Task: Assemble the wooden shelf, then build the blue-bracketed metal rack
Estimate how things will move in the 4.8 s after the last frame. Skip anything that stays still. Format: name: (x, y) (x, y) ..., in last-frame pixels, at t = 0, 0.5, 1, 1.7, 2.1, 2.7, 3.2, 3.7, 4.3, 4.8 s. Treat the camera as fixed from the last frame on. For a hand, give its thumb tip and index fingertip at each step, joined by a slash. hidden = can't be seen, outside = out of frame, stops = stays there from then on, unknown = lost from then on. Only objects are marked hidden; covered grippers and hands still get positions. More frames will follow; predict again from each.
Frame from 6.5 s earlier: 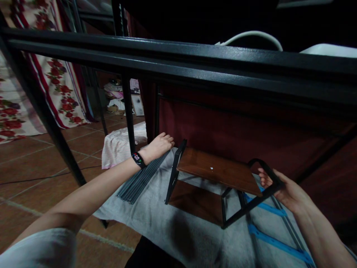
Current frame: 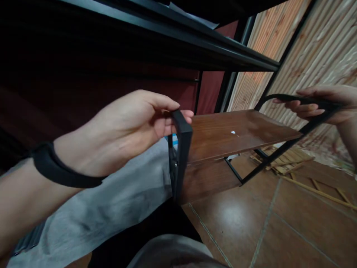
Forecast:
wooden two-tier shelf with black handles: (231, 145) (259, 183) (229, 184) (223, 178) (224, 179) (224, 179) (223, 180) (220, 178) stops
left hand: (179, 108)/(188, 108) (237, 181)/(236, 175) (216, 188)/(215, 186) (216, 181)/(213, 180) (215, 184)/(213, 182) (214, 183)/(213, 182) (215, 185)/(211, 185) (209, 189)/(207, 188) (185, 174)/(186, 174) (178, 170)/(178, 169)
right hand: (299, 95)/(286, 105) (289, 161)/(289, 159) (244, 166)/(245, 167) (237, 163)/(235, 162) (237, 162)/(235, 160) (238, 165)/(238, 162) (240, 168)/(245, 163) (242, 167)/(248, 162) (230, 158)/(232, 152) (205, 157)/(204, 151)

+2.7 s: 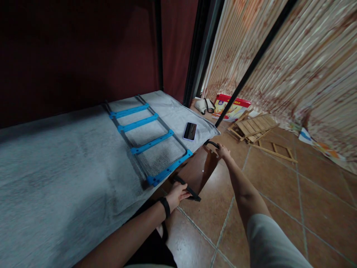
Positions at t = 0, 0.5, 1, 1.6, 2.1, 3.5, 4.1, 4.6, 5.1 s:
metal side frame with blue brackets: (146, 134) (146, 134) (146, 134) (146, 134) (148, 136) (115, 163) (86, 182) (95, 176) (102, 174)
left hand: (188, 185)/(186, 182) (189, 186)/(184, 186) (180, 196)/(179, 194) (137, 195)/(140, 192) (127, 186)/(128, 182) (85, 218)/(84, 217) (22, 257)/(34, 250) (46, 236)/(56, 230) unknown
right hand: (217, 149)/(217, 144) (219, 153)/(224, 146) (221, 152)/(227, 145) (208, 145)/(210, 135) (175, 149)/(173, 140) (148, 167)/(152, 166) (122, 182)/(127, 179) (126, 179)/(130, 177) (128, 179)/(133, 175)

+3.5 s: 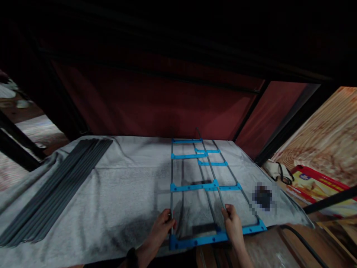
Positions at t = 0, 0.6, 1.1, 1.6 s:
metal side frame with blue brackets: (194, 185) (171, 187) (175, 186) (177, 187)
left hand: (178, 220)/(175, 217) (150, 218)/(149, 218) (154, 213)/(154, 212) unknown
right hand: (224, 209)/(224, 210) (198, 207)/(198, 206) (200, 206)/(199, 206) (201, 207)/(201, 206)

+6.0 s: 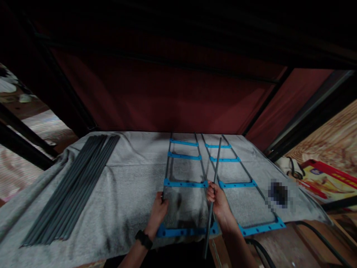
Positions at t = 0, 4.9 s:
metal side frame with blue brackets: (186, 183) (150, 195)
gray metal rod: (213, 197) (210, 105)
left hand: (168, 199)/(167, 195) (126, 207)/(131, 205)
right hand: (210, 185)/(210, 185) (184, 132)/(186, 133)

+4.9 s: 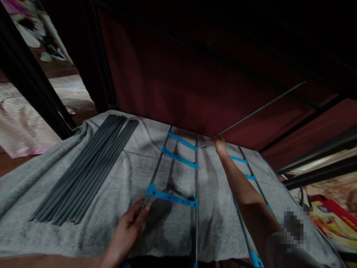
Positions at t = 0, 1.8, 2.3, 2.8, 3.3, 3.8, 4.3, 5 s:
metal side frame with blue brackets: (173, 197) hidden (154, 139) stops
metal side frame with blue brackets: (255, 201) (255, 201) (255, 201) (255, 201) (255, 201) (248, 205) (253, 204) (260, 200)
gray metal rod: (251, 115) (189, 149) (190, 149) (190, 149) (190, 149) (186, 146) (185, 145) (182, 144)
right hand: (213, 135)/(214, 137) (177, 147)/(177, 147) (207, 171)/(204, 168) (238, 198)/(235, 193) (240, 189)/(238, 184) (258, 188)/(259, 188) (268, 187)/(267, 185) (268, 169)/(262, 167)

